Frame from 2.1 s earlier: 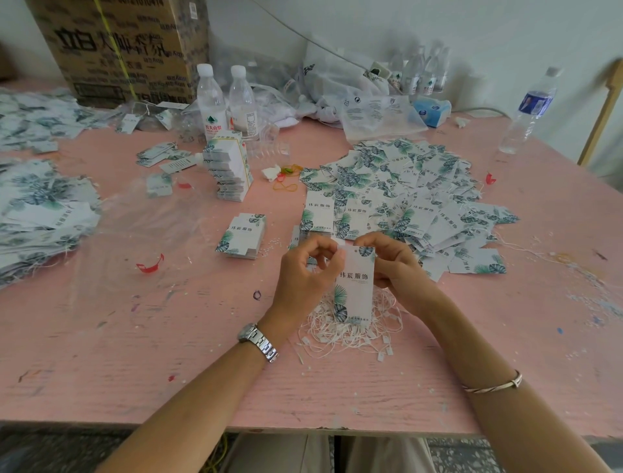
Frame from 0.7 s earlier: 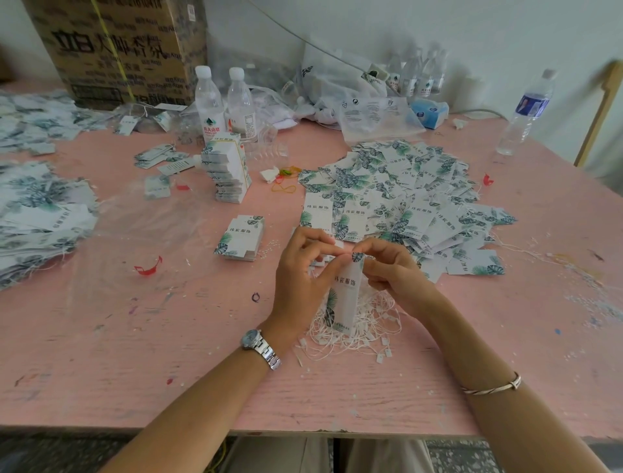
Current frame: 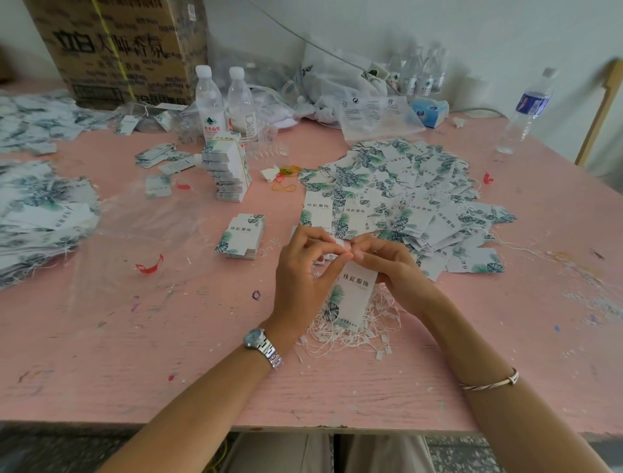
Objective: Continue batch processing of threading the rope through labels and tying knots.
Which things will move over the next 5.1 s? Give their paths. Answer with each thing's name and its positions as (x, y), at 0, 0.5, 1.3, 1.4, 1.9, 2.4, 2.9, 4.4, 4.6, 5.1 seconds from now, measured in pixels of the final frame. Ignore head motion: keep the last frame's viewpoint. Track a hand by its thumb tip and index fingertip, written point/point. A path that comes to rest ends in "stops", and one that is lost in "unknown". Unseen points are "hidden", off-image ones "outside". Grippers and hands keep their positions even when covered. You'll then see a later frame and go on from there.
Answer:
left hand: (350, 253)/(342, 250) (268, 220)/(252, 200) (228, 226)/(220, 236) (229, 225)/(224, 234) (224, 221)/(222, 230) (246, 237)/(223, 223) (251, 256)/(240, 233) (253, 251)/(234, 226) (246, 246)/(220, 238) (232, 238)/(226, 243)
right hand: (352, 253)/(351, 257) (359, 253)/(363, 257) (359, 252)/(361, 255) stops

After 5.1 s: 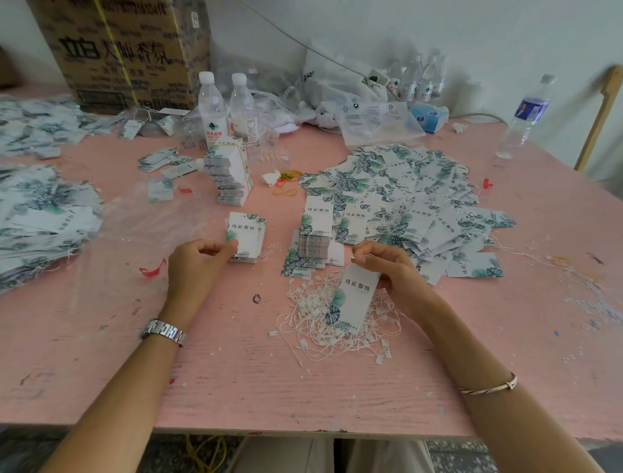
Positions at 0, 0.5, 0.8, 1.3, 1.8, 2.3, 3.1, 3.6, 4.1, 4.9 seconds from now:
short white leaf-print tag: (243, 235) (243, 228) (243, 230) (238, 229) (284, 217) (340, 254) (347, 274) (348, 278) (344, 282) (342, 289)
white string with plastic fastener: (353, 257) (352, 258) (351, 258) (352, 258) (354, 253) (356, 247) (362, 247) (356, 248) (347, 247) (359, 257)
left hand: (233, 242)/(227, 247) (226, 233)/(227, 238) (226, 231)/(226, 239) (227, 235)/(220, 224) (271, 237)/(273, 224) (329, 266)/(325, 269) (352, 252)/(339, 271) (349, 258)/(335, 240) (348, 257)/(341, 255) (332, 250)/(335, 244)
right hand: (355, 258)/(357, 262) (352, 258)/(356, 262) (353, 260)/(354, 263) (351, 260)/(355, 262) (356, 255)/(359, 258) (355, 249)/(359, 249) (360, 252)/(358, 245) (355, 257)/(352, 249) (352, 249)/(346, 248) (382, 247)/(382, 243)

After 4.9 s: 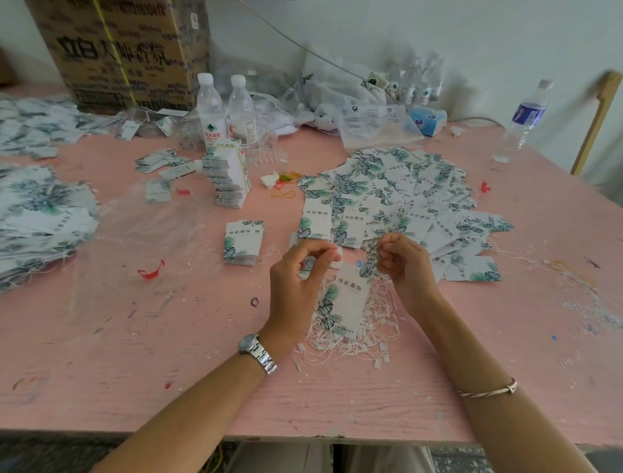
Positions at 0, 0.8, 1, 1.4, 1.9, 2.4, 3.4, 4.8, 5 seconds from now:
short white leaf-print tag: (341, 293) (341, 295) (340, 295) (342, 295) (342, 294) (342, 294) (343, 296) (348, 295) (355, 292)
white string with plastic fastener: (357, 260) (348, 259) (346, 255) (348, 257) (350, 258) (350, 258) (350, 265) (367, 249) (383, 246)
left hand: (331, 253)/(334, 247) (344, 258)/(346, 254) (341, 259)/(342, 256) (345, 261)/(345, 257) (345, 262)/(345, 261) (345, 262)/(345, 261) (349, 271)/(346, 272) (340, 264)/(337, 249) (346, 268)/(346, 252)
right hand: (381, 251)/(381, 247) (358, 255)/(354, 251) (355, 258)/(350, 254) (354, 258)/(350, 258) (354, 258)/(351, 259) (354, 257)/(352, 260) (351, 265)/(351, 268) (376, 240)/(378, 244) (392, 234)/(393, 235)

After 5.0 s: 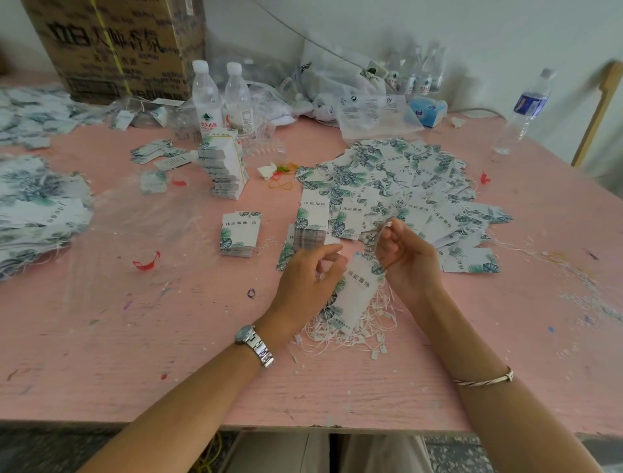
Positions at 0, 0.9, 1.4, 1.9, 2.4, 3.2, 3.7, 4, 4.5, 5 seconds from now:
long white leaf-print tag: (351, 295) (323, 246) (420, 209) (430, 215) hidden hidden hidden hidden hidden hidden
short white leaf-print tag: (352, 284) (319, 238) (424, 202) (436, 210) hidden hidden hidden hidden hidden hidden
long white leaf-print tag: (312, 210) (312, 210) (312, 210) (312, 210) (312, 210) (312, 210) (297, 219) (274, 227) (290, 246) (328, 263)
white string with plastic fastener: hidden hidden hidden hidden hidden hidden hidden hidden (318, 269) (354, 244)
left hand: (343, 260)/(344, 244) (307, 232)/(298, 223) (315, 235)/(311, 228) (318, 236)/(314, 232) (316, 234)/(313, 232) (321, 231)/(308, 208) (274, 226)/(291, 236) (250, 224)/(264, 239) (266, 222)/(284, 237) (320, 231)/(326, 254)
right hand: (390, 225)/(392, 226) (337, 258)/(343, 231) (424, 218)/(428, 209) (425, 233)/(435, 220) (362, 240)/(358, 225) (356, 230)/(345, 205) (335, 255)/(320, 249) (310, 264)/(325, 267) (314, 265)/(322, 269) (350, 234)/(354, 259)

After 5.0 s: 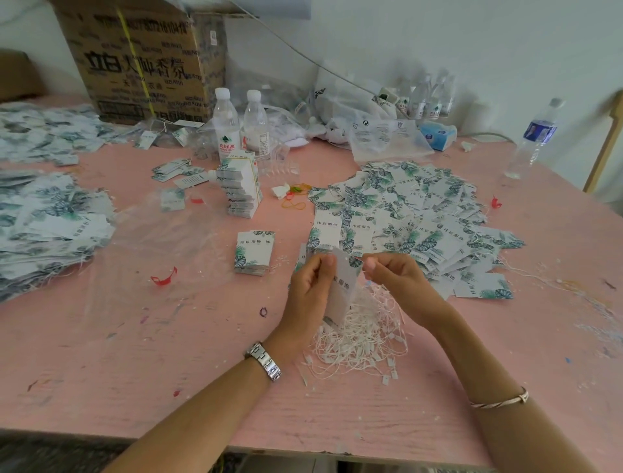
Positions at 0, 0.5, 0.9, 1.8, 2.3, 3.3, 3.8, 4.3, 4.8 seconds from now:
long white leaf-print tag: (340, 285) (324, 274) (351, 303) (349, 304) (350, 297) (351, 306) (348, 307) (354, 308) (355, 309)
white string with plastic fastener: (366, 267) (393, 257) (403, 263) (433, 238) (359, 259) (352, 262) (351, 264) (348, 262) (358, 264)
left hand: (333, 253)/(338, 276) (310, 247)/(320, 259) (351, 269)/(345, 295) (348, 271)/(354, 284) (341, 262)/(346, 276) (351, 269)/(341, 264) (351, 270)/(347, 270) (348, 269)/(345, 267) (295, 236)/(288, 229)
right hand: (363, 257)/(366, 282) (399, 241)/(404, 263) (438, 227)/(434, 232) (451, 227)/(441, 234) (372, 260)/(361, 263) (363, 273)/(356, 271) (363, 261)/(346, 265) (358, 268)/(352, 269) (358, 266)/(358, 271)

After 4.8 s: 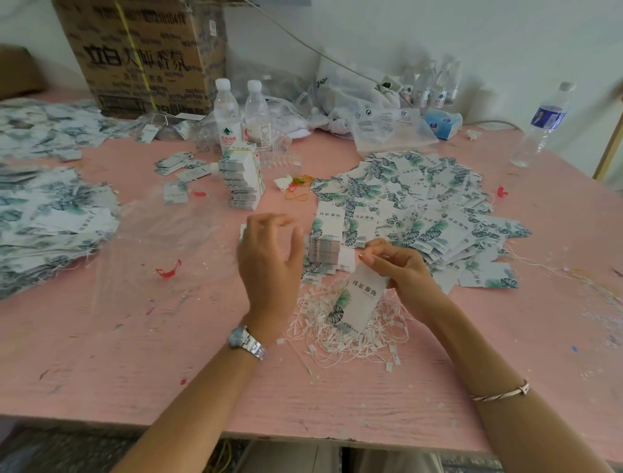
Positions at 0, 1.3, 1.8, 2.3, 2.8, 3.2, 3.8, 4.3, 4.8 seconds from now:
white string with plastic fastener: (361, 254) (367, 249) (371, 249) (371, 249) (363, 249) (364, 253) (372, 264) (363, 256) (357, 254)
short white leaf-print tag: hidden (345, 241) (353, 271) (355, 276) (355, 282) (361, 284) (361, 292) (351, 286) (348, 289)
left hand: (298, 227)/(290, 220) (332, 245)/(334, 258) (339, 274)/(338, 282) (340, 277)/(339, 287) (350, 280)/(330, 301) (360, 258)/(353, 248) (345, 253)/(345, 259) (333, 244)/(336, 236) (339, 249)/(341, 244)
right hand: (361, 256)/(361, 261) (371, 248)/(370, 254) (371, 253)/(368, 250) (373, 262)/(369, 255) (372, 269)/(364, 261) (372, 271)/(363, 260) (394, 242)/(383, 258) (396, 247)/(389, 237) (382, 238)/(380, 238)

